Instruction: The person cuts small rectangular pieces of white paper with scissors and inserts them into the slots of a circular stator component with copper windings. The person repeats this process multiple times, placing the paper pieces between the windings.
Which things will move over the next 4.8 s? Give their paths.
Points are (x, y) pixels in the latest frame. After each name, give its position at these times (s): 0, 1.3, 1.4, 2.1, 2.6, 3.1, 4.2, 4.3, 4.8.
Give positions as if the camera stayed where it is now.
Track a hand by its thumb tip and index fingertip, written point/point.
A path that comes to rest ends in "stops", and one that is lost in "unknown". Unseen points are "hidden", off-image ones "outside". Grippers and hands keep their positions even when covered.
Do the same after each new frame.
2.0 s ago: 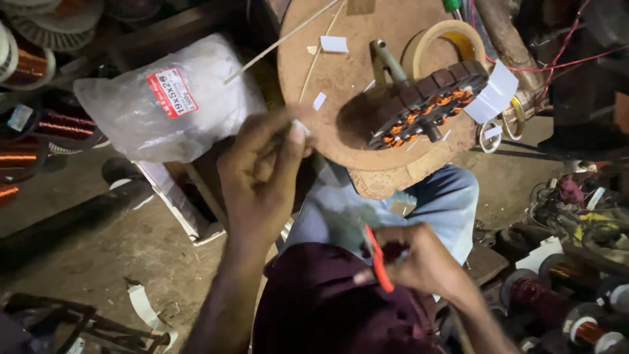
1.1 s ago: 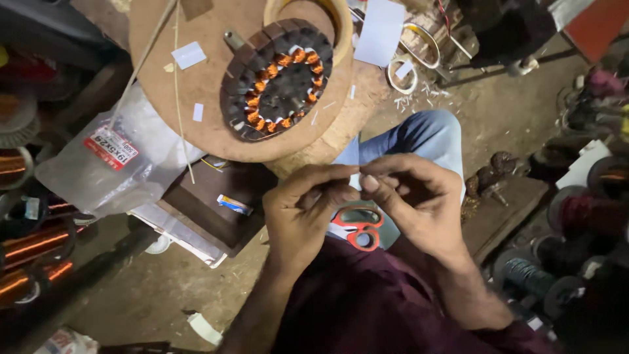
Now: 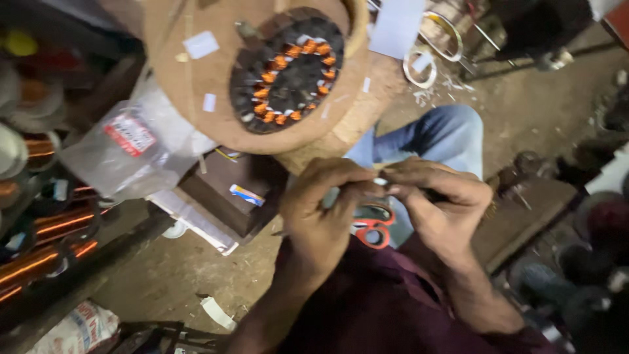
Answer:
stator with copper windings: (287, 72) (318, 111) (319, 107) (319, 116) (312, 115) (316, 113) (322, 108) (326, 108) (327, 110)
small white paper piece: (379, 182) (358, 126) (357, 123) (355, 119) (353, 116) (341, 120) hidden hidden hidden
left hand: (360, 180)/(363, 170) (333, 139)/(321, 83) (329, 139)/(318, 83) (323, 131)/(319, 92) (322, 131)/(319, 86) (325, 130)/(320, 83) (338, 125)/(324, 78) (342, 123)/(327, 75) (349, 134)/(335, 78)
right hand: (399, 181)/(394, 172) (359, 128)/(365, 115) (360, 124)/(364, 111) (361, 129)/(364, 118) (369, 117)/(376, 115) (363, 117)/(355, 109) (366, 129)/(345, 105) (365, 124)/(346, 102) (383, 130)/(364, 106)

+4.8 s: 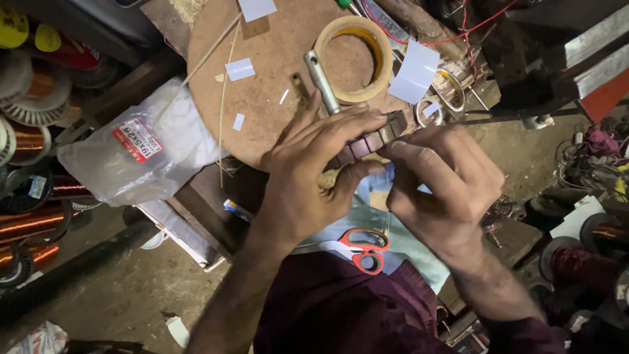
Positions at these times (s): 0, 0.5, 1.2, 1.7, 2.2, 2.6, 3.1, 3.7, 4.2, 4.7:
stator with copper windings: (362, 144) (355, 167) (354, 173) (351, 121) (343, 121) stops
orange-handled scissors: (347, 249) (347, 249) (347, 249) (347, 249) (347, 249) (347, 249) (350, 244) (410, 237) (405, 224) (357, 268)
small white paper rectangle: (240, 69) (240, 69) (240, 69) (240, 69) (240, 69) (247, 72) (318, 154) (437, 188) (428, 180) (434, 209)
left hand: (382, 168)/(378, 118) (356, 181)/(346, 136) (365, 205)/(351, 162) (376, 146)/(352, 91) (207, 115)/(207, 98) (249, 76)/(235, 57) (301, 164)/(289, 151) (428, 196)/(425, 166) (424, 184)/(422, 164) (425, 212)/(430, 196)
right hand: (410, 167)/(399, 145) (371, 182)/(380, 147) (375, 178)/(389, 169) (390, 127)/(385, 119) (384, 138)/(418, 102) (373, 236)/(369, 227) (377, 254)/(358, 227) (391, 279)/(394, 239) (387, 258)/(397, 247) (378, 254)/(372, 241)

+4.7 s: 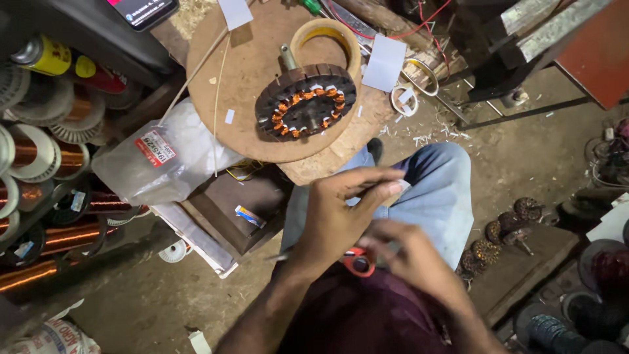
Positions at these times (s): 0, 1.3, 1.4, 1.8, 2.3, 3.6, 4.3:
stator with copper windings: (306, 102) (306, 102) (306, 102) (306, 102) (304, 104) (316, 130) (317, 132)
small white paper rectangle: (403, 185) (384, 187) (383, 188) (388, 188) (393, 189) (348, 152) (343, 139)
left hand: (394, 188)/(398, 173) (377, 192)/(376, 173) (375, 193)/(379, 177) (378, 186)/(376, 181) (316, 116)/(280, 69) (324, 143)/(319, 113) (325, 144)/(320, 112)
right hand: (370, 246)/(364, 234) (392, 198)/(400, 189) (391, 196)/(398, 187) (394, 192)/(395, 189) (396, 190)/(398, 183) (351, 150)/(353, 137) (363, 141)/(353, 135)

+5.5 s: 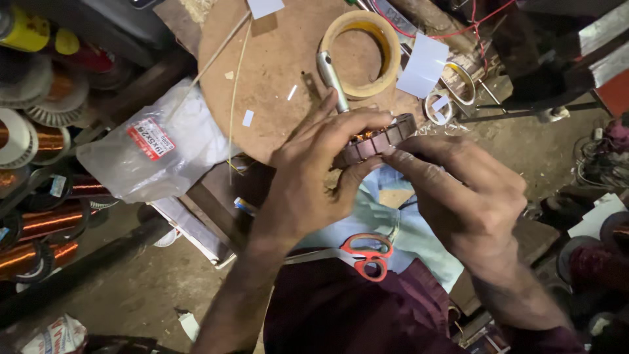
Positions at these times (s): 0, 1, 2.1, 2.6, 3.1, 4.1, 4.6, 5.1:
stator with copper windings: (374, 141) (368, 174) (367, 176) (364, 148) (380, 144) (384, 110) (384, 131) (298, 130)
left hand: (381, 158)/(383, 116) (376, 199)/(368, 153) (380, 212)/(369, 171) (338, 175)/(327, 124) (273, 100)/(271, 94) (134, 157)/(85, 148) (374, 146)/(367, 110) (291, 132)/(265, 107)
right hand: (410, 166)/(391, 142) (388, 194)/(400, 158) (383, 195)/(400, 175) (397, 157)/(415, 131) (414, 147)/(433, 116) (413, 111)/(431, 60) (408, 132)/(431, 108) (371, 114)/(372, 86)

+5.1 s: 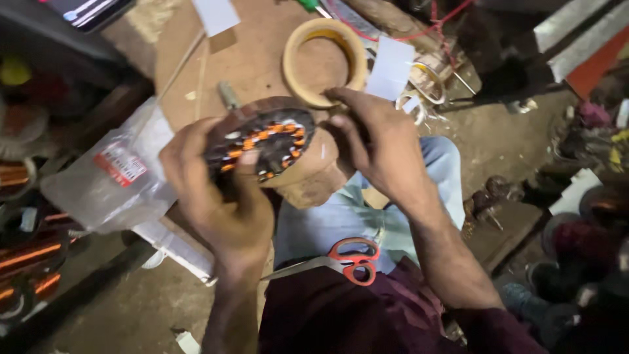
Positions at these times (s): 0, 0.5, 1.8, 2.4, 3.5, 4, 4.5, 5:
stator with copper windings: (260, 141) (276, 137) (280, 131) stops
orange-handled scissors: (334, 261) (334, 261) (354, 250) (404, 214) (405, 166) (401, 142) (391, 149) (379, 194)
white paper sheet: (390, 67) (402, 69) (407, 178) (425, 129) (409, 61) (393, 36) (401, 59) (401, 59)
masking tape roll: (324, 62) (342, 82) stops
left hand: (252, 144)/(220, 123) (273, 148)/(213, 117) (397, 201)/(396, 162) (414, 168)/(417, 119) (415, 111)/(413, 58) (406, 86)/(399, 26) (388, 109)/(388, 68) (359, 134)/(348, 105)
right hand: (335, 117)/(333, 89) (421, 76)/(451, 67) (379, 256)/(355, 230) (390, 270)/(384, 217) (381, 201)/(397, 187) (379, 177)/(393, 166) (368, 180)/(382, 174) (368, 246)/(367, 212)

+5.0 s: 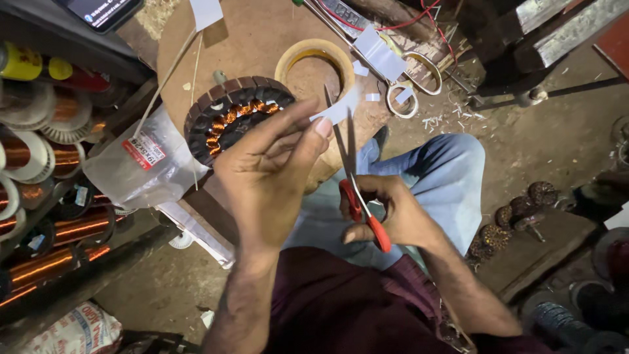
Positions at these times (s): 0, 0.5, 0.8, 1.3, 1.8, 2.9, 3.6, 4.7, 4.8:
stator with copper windings: (236, 118) (236, 118) (236, 118) (236, 118) (236, 118) (236, 118) (297, 153) (263, 167) (263, 167)
orange-handled scissors: (355, 192) (353, 186) (366, 234) (354, 253) stops
white paper strip: (337, 108) (322, 80) stops
small white paper snippet: hidden (315, 116) (330, 158) (381, 209) (367, 208) (362, 203) (360, 186) hidden hidden
left hand: (319, 129)/(310, 100) (315, 127)/(306, 100) (320, 163)/(319, 147) (366, 216)/(370, 201) (353, 217)/(354, 201) (329, 204)/(325, 198) (311, 164)/(299, 125) (272, 181)/(261, 153) (271, 181)/(260, 153)
right hand: (344, 244)/(350, 211) (342, 230)/(357, 212) (376, 248)/(365, 235) (389, 217)/(391, 196) (379, 213)/(382, 198) (382, 196)/(381, 192) (363, 186)/(363, 175) (304, 179)/(300, 167) (308, 178)/(300, 167)

